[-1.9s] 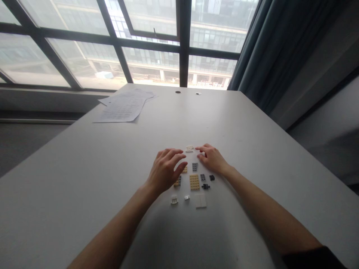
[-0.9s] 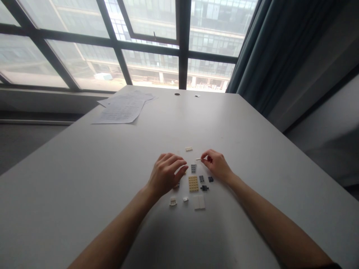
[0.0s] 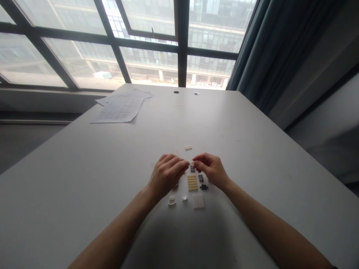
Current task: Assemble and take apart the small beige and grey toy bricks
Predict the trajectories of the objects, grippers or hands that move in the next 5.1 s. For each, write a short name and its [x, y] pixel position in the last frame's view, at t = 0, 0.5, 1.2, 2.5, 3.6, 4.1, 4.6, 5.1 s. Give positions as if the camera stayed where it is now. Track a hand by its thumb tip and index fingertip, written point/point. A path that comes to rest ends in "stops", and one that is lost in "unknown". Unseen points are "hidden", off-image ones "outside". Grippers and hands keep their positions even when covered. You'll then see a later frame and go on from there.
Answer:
narrow cream brick: [188, 148] [188, 148] [188, 148] [188, 148] [188, 148] [188, 148] [188, 152] [192, 168]
left hand: [187, 167]/[189, 166] [187, 167]/[187, 167] [187, 169]/[190, 166] [195, 181]/[195, 172] [195, 182]/[196, 173] [190, 171]/[190, 164] [184, 164]/[184, 159] [190, 172]/[192, 171]
right hand: [194, 162]/[194, 162] [194, 162]/[193, 166] [197, 163]/[197, 162] [200, 163]/[199, 161] [198, 168]/[196, 164] [199, 154]/[199, 143] [192, 151]/[191, 151] [194, 165]/[195, 172]

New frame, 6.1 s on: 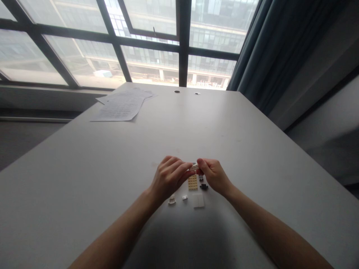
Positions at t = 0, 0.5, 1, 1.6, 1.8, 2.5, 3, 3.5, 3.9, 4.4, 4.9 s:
left hand: [192, 172]/[191, 168] [191, 164]/[188, 166] [194, 166]/[192, 168] [198, 181]/[199, 170] [198, 183]/[198, 171] [199, 182]/[198, 171] [164, 150]/[160, 164] [152, 149]/[147, 163] [148, 149]/[144, 162] [152, 166]/[144, 180] [151, 167]/[148, 178]
right hand: [198, 159]/[198, 174] [193, 170]/[195, 159] [197, 167]/[196, 157] [204, 169]/[200, 160] [203, 169]/[201, 161] [204, 169]/[201, 164] [213, 151]/[210, 153] [218, 149]/[224, 159] [219, 152]/[227, 162] [220, 151]/[223, 160] [209, 159]/[210, 159]

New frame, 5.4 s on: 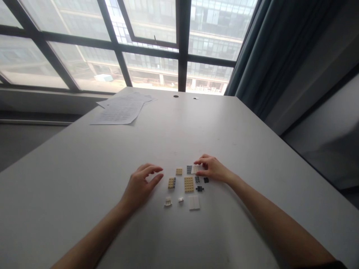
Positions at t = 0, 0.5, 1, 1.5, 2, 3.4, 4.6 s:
narrow cream brick: [194, 170] [194, 169] [193, 170] [194, 169] [193, 169] [229, 161] [229, 161]
narrow cream brick: [196, 170] [196, 168] [196, 168] [197, 168] [196, 168] [233, 161] [233, 161]
grey rectangular plate: [189, 170] [189, 168] [189, 169] [189, 169] [189, 169] [224, 162] [224, 162]
beige and grey brick assembly: [172, 182] [172, 182] [172, 182] [172, 182] [172, 182] [172, 182] [215, 161]
left hand: [162, 173]/[161, 171] [188, 171]/[190, 165] [183, 163]/[183, 159] [183, 166]/[185, 162] [188, 172]/[191, 166] [201, 163]/[200, 153] [219, 164]/[218, 160]
right hand: [196, 174]/[193, 165] [196, 173]/[194, 167] [195, 170]/[194, 163] [196, 173]/[194, 166] [195, 173]/[194, 166] [236, 163]/[234, 157] [233, 167]/[229, 159]

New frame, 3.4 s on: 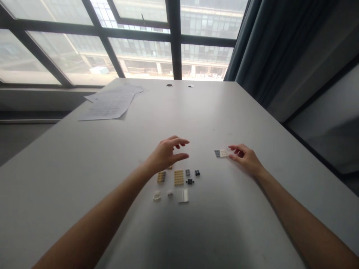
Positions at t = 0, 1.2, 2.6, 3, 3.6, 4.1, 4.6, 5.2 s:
beige and grey brick assembly: [161, 177] [208, 153] stops
small beige plate: [170, 167] [170, 167] [170, 167] [169, 165] [206, 167] [213, 165] stops
left hand: [190, 157]/[190, 146] [212, 156]/[212, 152] [190, 150]/[188, 138] [169, 169]/[170, 163] [205, 168]/[204, 164] [215, 168]/[212, 164] [211, 168]/[210, 165] [180, 184]/[182, 171]
right hand: [229, 154]/[229, 148] [227, 159]/[223, 151] [220, 161]/[216, 152] [222, 159]/[219, 153] [226, 157]/[223, 153] [218, 168]/[215, 167] [217, 167]/[215, 167] [219, 165]/[216, 163]

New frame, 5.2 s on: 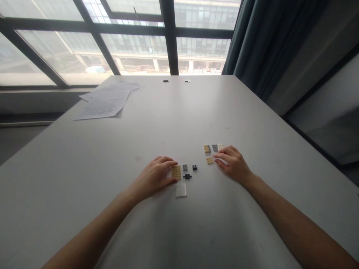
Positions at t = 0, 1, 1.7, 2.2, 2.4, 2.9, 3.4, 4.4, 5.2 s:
large beige plate: [176, 173] [175, 165] [198, 152] stops
small grey brick: [185, 167] [185, 167] [185, 167] [185, 167] [185, 167] [185, 166] [191, 161] [223, 158] [223, 158]
small black brick: [195, 167] [195, 167] [195, 167] [195, 167] [195, 167] [194, 166] [202, 161] [227, 156] [227, 157]
left hand: [176, 180]/[179, 167] [179, 169]/[180, 162] [200, 155]/[203, 147] [198, 149]/[196, 138] [187, 167]/[187, 161] [186, 169]/[186, 166] [192, 163]/[192, 160] [215, 155]/[210, 148] [169, 177]/[169, 174]
right hand: [217, 160]/[214, 158] [217, 159]/[214, 157] [220, 155]/[217, 154] [221, 154]/[218, 153] [210, 162]/[207, 157] [194, 170]/[193, 167] [202, 165]/[201, 162] [227, 158]/[225, 153] [188, 179]/[186, 175]

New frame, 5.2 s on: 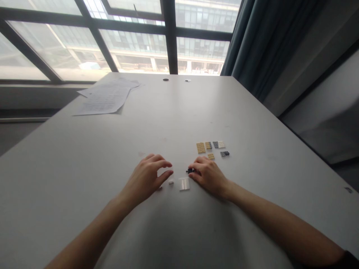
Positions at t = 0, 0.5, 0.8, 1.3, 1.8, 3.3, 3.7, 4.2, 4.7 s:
black axle brick: [190, 170] [231, 160] [234, 161] stops
flat white tile: [184, 184] [184, 184] [184, 184] [185, 183] [204, 176] hidden [222, 166] [217, 167] [215, 169]
tiny white brick: [171, 182] [171, 182] [171, 182] [171, 182] [171, 182] [239, 169] stops
curved white brick: [158, 185] [158, 185] [158, 185] [158, 185] [158, 185] [229, 167] stops
left hand: [172, 171]/[171, 169] [163, 183]/[164, 177] [160, 190]/[162, 183] [168, 187]/[169, 181] [162, 187]/[163, 180] [233, 170]/[232, 166] [218, 174]/[216, 162] [219, 174]/[218, 164] [80, 234]/[33, 161]
right hand: [190, 173]/[188, 170] [232, 161]/[229, 160] [237, 162]/[234, 160] [184, 198]/[183, 174] [202, 181]/[200, 175] [241, 169]/[238, 169] [231, 172]/[229, 161] [224, 171]/[220, 162] outside/[289, 134]

